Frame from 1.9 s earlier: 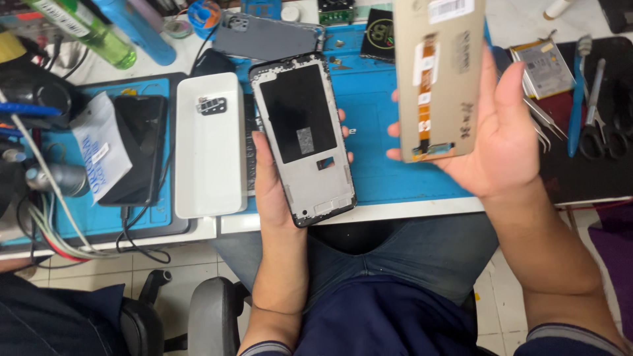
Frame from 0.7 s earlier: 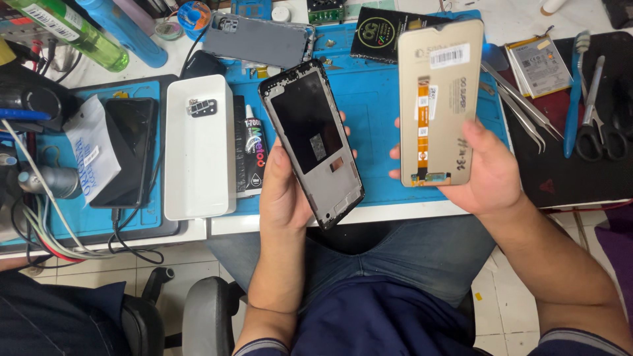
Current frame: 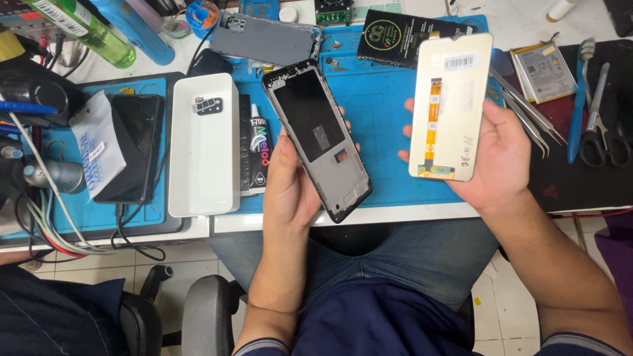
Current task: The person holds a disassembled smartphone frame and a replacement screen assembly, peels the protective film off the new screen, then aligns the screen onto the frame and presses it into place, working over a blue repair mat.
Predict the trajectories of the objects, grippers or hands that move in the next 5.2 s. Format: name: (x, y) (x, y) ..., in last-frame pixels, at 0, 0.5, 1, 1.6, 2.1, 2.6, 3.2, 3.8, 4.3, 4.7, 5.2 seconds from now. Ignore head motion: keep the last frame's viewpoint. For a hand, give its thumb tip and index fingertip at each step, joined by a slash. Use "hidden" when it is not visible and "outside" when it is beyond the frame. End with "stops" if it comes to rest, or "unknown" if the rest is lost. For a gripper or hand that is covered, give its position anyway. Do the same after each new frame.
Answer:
black and silver smartphone frame: (318, 141) (319, 138) (311, 136) (298, 138) (298, 141) (294, 141) (292, 141) (292, 141) (296, 142) (296, 146) (314, 140)
replacement screen with orange flex cable: (449, 107) (445, 97) (441, 36) (430, 43) (430, 43) (430, 43) (430, 43) (430, 43) (436, 39) (451, 40) (475, 53)
left hand: (283, 140)/(314, 104) (290, 140)/(311, 96) (283, 137)/(303, 95) (268, 143)/(288, 99) (265, 143)/(295, 103) (259, 143)/(292, 104) (255, 141)/(291, 103) (255, 144)/(291, 103) (262, 146)/(294, 104) (260, 152)/(292, 105) (276, 145)/(308, 98)
right hand: (489, 101)/(434, 82) (482, 91)/(433, 78) (453, 26)/(439, 25) (501, 19)/(496, 17) outside/(539, 1) outside/(518, 6) outside (492, 7)/(491, 5) (427, 83)/(475, 8) (460, 47)/(455, 31) (539, 35)/(465, 39)

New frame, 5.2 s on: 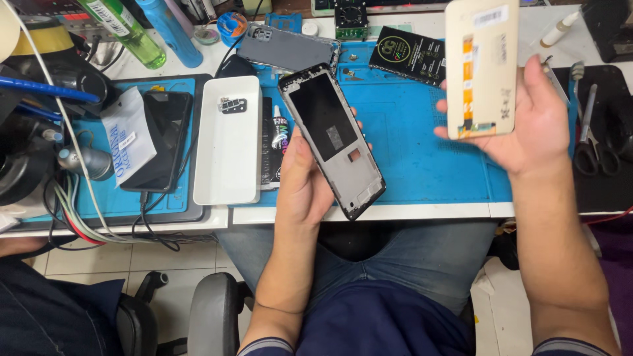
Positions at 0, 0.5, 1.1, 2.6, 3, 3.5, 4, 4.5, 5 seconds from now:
black and silver smartphone frame: (331, 140) (347, 134) (376, 148) (380, 158) (379, 162) (379, 170) (369, 153) (347, 142) (342, 164)
replacement screen with orange flex cable: (481, 67) (416, 126) (406, 142) (400, 164) (400, 168) (401, 174) (428, 147) (503, 86) (484, 95)
left hand: (297, 142)/(326, 103) (330, 157)/(328, 101) (380, 179)/(337, 106) (395, 212)/(352, 117) (393, 216)/(351, 120) (393, 226)/(352, 125) (371, 195)/(323, 109) (301, 120)/(348, 111) (327, 143)/(309, 125)
right hand: (536, 56)/(469, 58) (433, 183)/(451, 122) (410, 208)/(441, 133) (398, 223)/(441, 148) (397, 225)/(442, 151) (397, 226)/(444, 157) (420, 212)/(468, 142) (549, 98)/(473, 73) (522, 103)/(462, 81)

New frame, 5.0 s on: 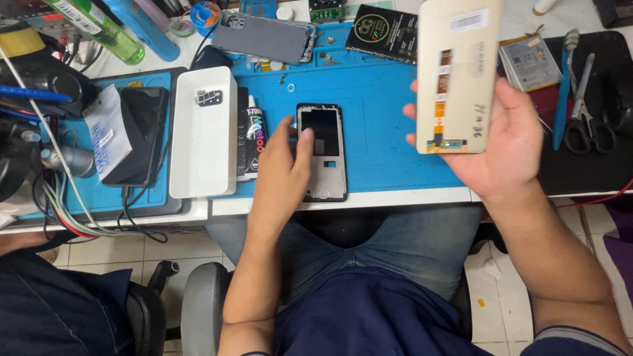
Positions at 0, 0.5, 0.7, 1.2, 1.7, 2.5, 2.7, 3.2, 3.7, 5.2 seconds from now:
replacement screen with orange flex cable: (457, 73) (471, 66) (495, 57) (498, 61) (505, 73) (488, 78) (473, 85) (409, 115) (403, 138) (428, 152)
printed protective screen film: hidden hidden hidden hidden hidden hidden hidden hidden (404, 136) (431, 151)
left hand: (309, 131)/(293, 114) (235, 233)/(210, 228) (271, 228)/(216, 224) (245, 251)/(225, 231) (211, 238)/(180, 226) (266, 232)/(214, 226) (300, 259)/(288, 227) (415, 154)/(395, 97) (361, 127)/(421, 112) (385, 135)/(440, 132)
right hand: (506, 80)/(445, 60) (517, 74)/(459, 54) (547, 66)/(485, 51) (548, 72)/(483, 49) (556, 81)/(486, 62) (536, 92)/(470, 64) (521, 100)/(456, 74) (427, 171)/(434, 122) (473, 114)/(481, 101) (454, 120)/(461, 111)

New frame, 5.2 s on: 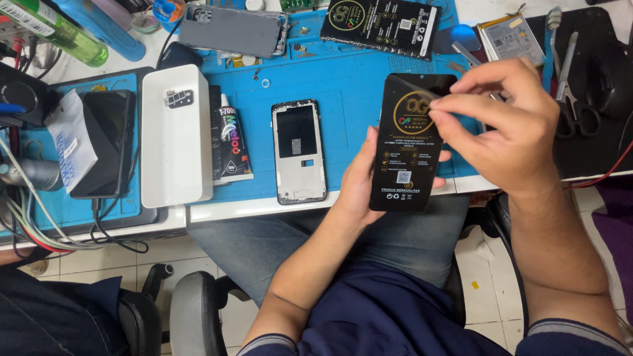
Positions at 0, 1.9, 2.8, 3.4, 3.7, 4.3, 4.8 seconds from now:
black and silver smartphone frame: (299, 152) (299, 152) (299, 152) (299, 152) (299, 152) (305, 148) (306, 137)
replacement screen with orange flex cable: (412, 142) (333, 155) (476, 126) (422, 121) (396, 111) (379, 96) (409, 90)
printed protective screen film: (413, 143) (378, 25) stops
left hand: (368, 127)/(424, 122) (289, 166)/(334, 119) (242, 218)/(217, 197) (243, 246)/(236, 232) (261, 151)/(250, 126) (274, 133)/(264, 116) (274, 127)/(284, 99)

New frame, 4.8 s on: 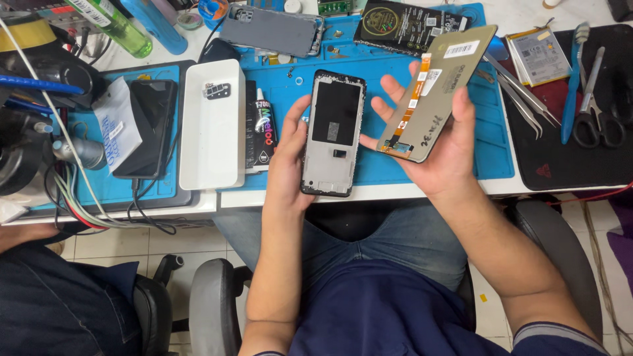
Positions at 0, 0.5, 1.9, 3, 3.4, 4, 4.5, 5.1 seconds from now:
black and silver smartphone frame: (333, 133) (331, 110) (355, 116) (378, 151) (390, 177) (403, 166) (402, 164) (407, 132)
replacement screen with orange flex cable: (435, 94) (505, 76) (418, 125) (398, 161) (405, 184) (412, 187) (413, 184) (434, 133)
left hand: (301, 124)/(311, 98) (293, 104)/(325, 64) (373, 184)/(328, 82) (393, 209)/(380, 118) (351, 217)/(364, 100) (394, 202)/(413, 152) (392, 210)/(411, 143) (400, 208)/(378, 106)
right hand: (469, 88)/(415, 67) (532, 100)/(471, 31) (414, 190)/(424, 104) (400, 207)/(413, 123) (393, 196)/(424, 132) (416, 197)/(404, 187) (421, 192)/(401, 187) (430, 192)/(488, 84)

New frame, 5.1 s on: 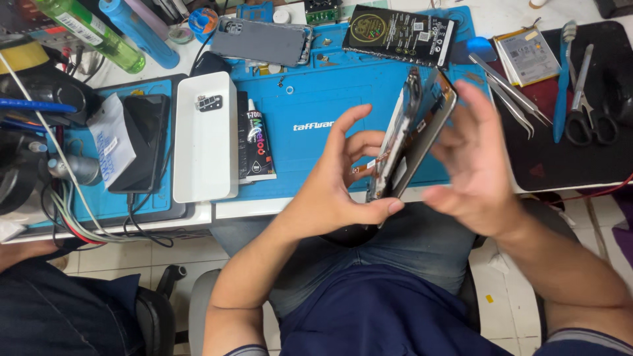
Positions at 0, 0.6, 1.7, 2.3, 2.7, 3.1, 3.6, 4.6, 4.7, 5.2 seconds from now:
black and silver smartphone frame: (394, 138) (407, 149) (380, 175) (380, 179) (383, 187) (388, 185) (391, 184) (392, 188) stops
replacement screen with orange flex cable: (425, 136) (444, 148) (395, 175) (395, 181) (397, 187) (401, 186) (403, 184) (403, 187) stops
left hand: (395, 213)/(369, 111) (404, 222)/(371, 124) (397, 230)/(390, 135) (398, 235)/(394, 138) (402, 242)/(397, 140) (409, 243)/(401, 139) (411, 241)/(401, 140) (413, 245)/(404, 140) stops
right hand: (423, 196)/(476, 86) (400, 209)/(455, 111) (396, 228)/(405, 169) (403, 239)/(402, 183) (406, 241)/(402, 189) (410, 239)/(402, 188) (412, 235)/(403, 187) (411, 238)/(402, 190) stops

